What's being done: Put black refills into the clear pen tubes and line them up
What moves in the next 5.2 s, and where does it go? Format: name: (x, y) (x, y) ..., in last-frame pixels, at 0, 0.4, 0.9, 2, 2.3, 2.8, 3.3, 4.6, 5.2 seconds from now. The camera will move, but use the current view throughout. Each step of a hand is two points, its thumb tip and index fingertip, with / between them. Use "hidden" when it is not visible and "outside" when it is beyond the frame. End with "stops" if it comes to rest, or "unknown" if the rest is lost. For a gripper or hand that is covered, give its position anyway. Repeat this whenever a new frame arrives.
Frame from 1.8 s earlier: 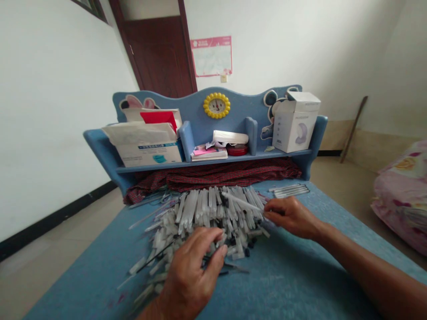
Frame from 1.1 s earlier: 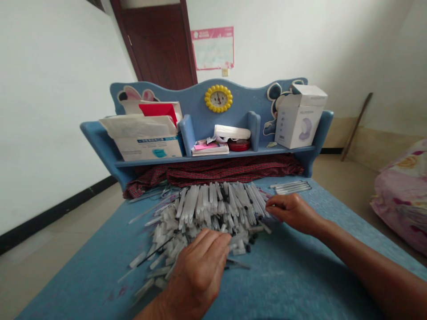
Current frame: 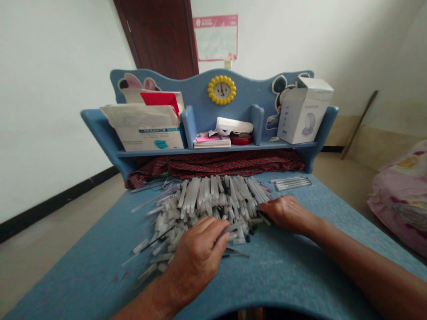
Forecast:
clear pen tube: (228, 228) (221, 225) (215, 220) (203, 213) (206, 217) (210, 226) (223, 230) (224, 231) (229, 237)
black pen refill: hidden hidden hidden (246, 208) (245, 213) (243, 217) (239, 224) hidden hidden
small black pen tip: hidden hidden hidden hidden hidden hidden hidden (256, 222) (250, 228)
left hand: (226, 233)/(233, 230) (222, 228)/(229, 224) (216, 223)/(221, 219) (203, 216)/(209, 214) (207, 219)/(212, 218) (211, 227)/(216, 231) (223, 234)/(225, 236) (231, 237)/(230, 232) (236, 245)/(237, 244)
right hand: (269, 211)/(267, 216) (269, 212)/(270, 218) (252, 245)/(255, 249) (268, 212)/(270, 220) (267, 214)/(270, 222) (268, 212)/(268, 217) (261, 221)/(254, 218) (259, 227)/(260, 228) (253, 233)/(252, 235)

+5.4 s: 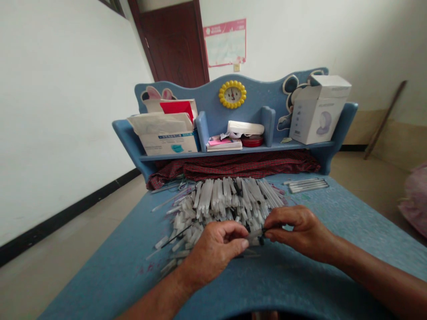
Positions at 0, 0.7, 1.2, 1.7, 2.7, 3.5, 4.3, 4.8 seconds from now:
clear pen tube: (244, 236) (243, 241) (244, 239) (244, 237) (237, 201) (239, 200) (243, 199) (245, 199)
left hand: (251, 246)/(252, 244) (248, 250)/(251, 253) (248, 248)/(251, 249) (245, 241)/(250, 244) (238, 207)/(243, 208) (239, 204)/(241, 206) (239, 203)/(238, 205) (238, 205)/(237, 208)
right hand: (267, 235)/(265, 237) (265, 240)/(266, 247) (267, 238)/(262, 241) (261, 232)/(274, 247) (249, 195)/(258, 210) (249, 196)/(259, 211) (253, 192)/(260, 208) (252, 193)/(260, 210)

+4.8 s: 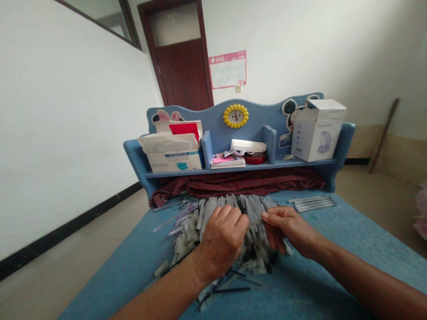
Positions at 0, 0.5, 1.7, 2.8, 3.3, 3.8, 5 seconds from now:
clear pen tube: (252, 220) (252, 219) (230, 203) (240, 214) (243, 216) (238, 208) (244, 218)
clear pen cap: hidden hidden (277, 246) (266, 238) (265, 238) (261, 221) hidden
left hand: (245, 226)/(244, 230) (243, 227)/(242, 233) (235, 200)/(232, 202) (241, 207)/(239, 208) (246, 211)/(243, 212) (244, 207)/(239, 206) (253, 212)/(246, 219)
right hand: (259, 214)/(269, 233) (260, 214)/(270, 232) (290, 244)/(288, 249) (267, 248)/(275, 256) (264, 244)/(272, 253) (260, 222)/(263, 236) (259, 240)/(244, 231)

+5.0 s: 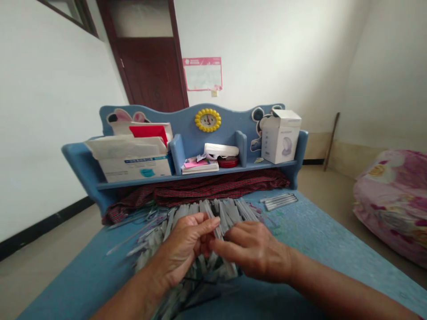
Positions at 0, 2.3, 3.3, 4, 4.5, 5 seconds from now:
clear pen tube: (215, 227) (283, 210) stops
clear pen tube: hidden hidden (253, 216) (231, 233) (202, 211) (190, 204)
left hand: (223, 219)/(216, 227) outside (214, 230)/(219, 235) (221, 238)/(229, 232) (199, 217)/(205, 212) (189, 209)/(195, 205)
right hand: (228, 248)/(214, 241) (260, 217)/(259, 219) (260, 229)/(265, 234) (235, 238)/(243, 244) (224, 275)/(231, 283) (223, 280)/(227, 289)

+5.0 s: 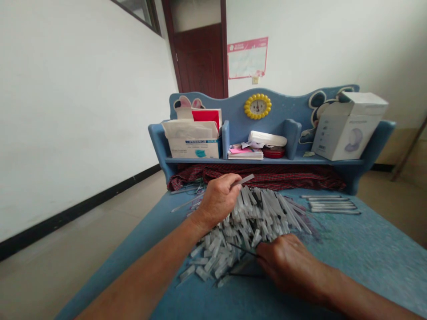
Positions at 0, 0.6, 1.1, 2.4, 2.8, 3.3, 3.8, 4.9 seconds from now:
clear pen tube: (240, 181) (244, 189) (251, 198) (260, 182) (255, 191) (261, 196) (270, 215) (281, 220)
black pen refill: (244, 250) (277, 213) (281, 201) hidden hidden hidden hidden hidden
left hand: (239, 186)/(245, 183) (241, 193)/(248, 193) (248, 201)/(253, 202) (260, 194)/(258, 190) (261, 194)/(258, 190) (266, 201)/(262, 198) (280, 217)/(276, 212) (291, 227)/(286, 224)
right hand: (265, 255)/(268, 264) (294, 219)/(299, 227) (308, 205)/(307, 213) (293, 215)/(291, 218) (300, 245)/(297, 250) unknown

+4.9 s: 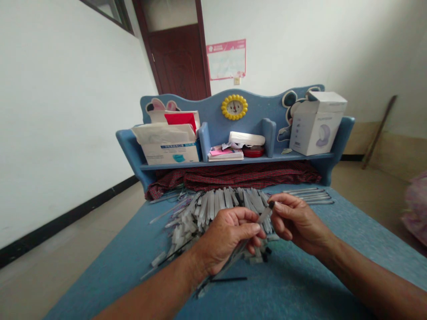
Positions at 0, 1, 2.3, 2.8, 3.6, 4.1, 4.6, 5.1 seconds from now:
clear pen tube: (257, 222) (255, 222) (254, 226) (253, 224) (253, 225) (252, 222) (254, 218) (236, 208)
small black pen tip: (272, 204) (271, 216) hidden hidden hidden hidden hidden hidden
left hand: (265, 229)/(262, 225) (254, 231)/(259, 231) (249, 232)/(254, 236) (249, 232)/(254, 236) (249, 232)/(255, 236) (250, 227)/(254, 230) (246, 223)/(248, 226) (242, 201)/(238, 200)
right hand: (273, 206)/(268, 205) (274, 219)/(273, 223) (267, 218)/(273, 229) (267, 217)/(273, 230) (264, 222)/(272, 232) (264, 222)/(270, 231) (265, 223)/(275, 234) (280, 240)/(277, 239)

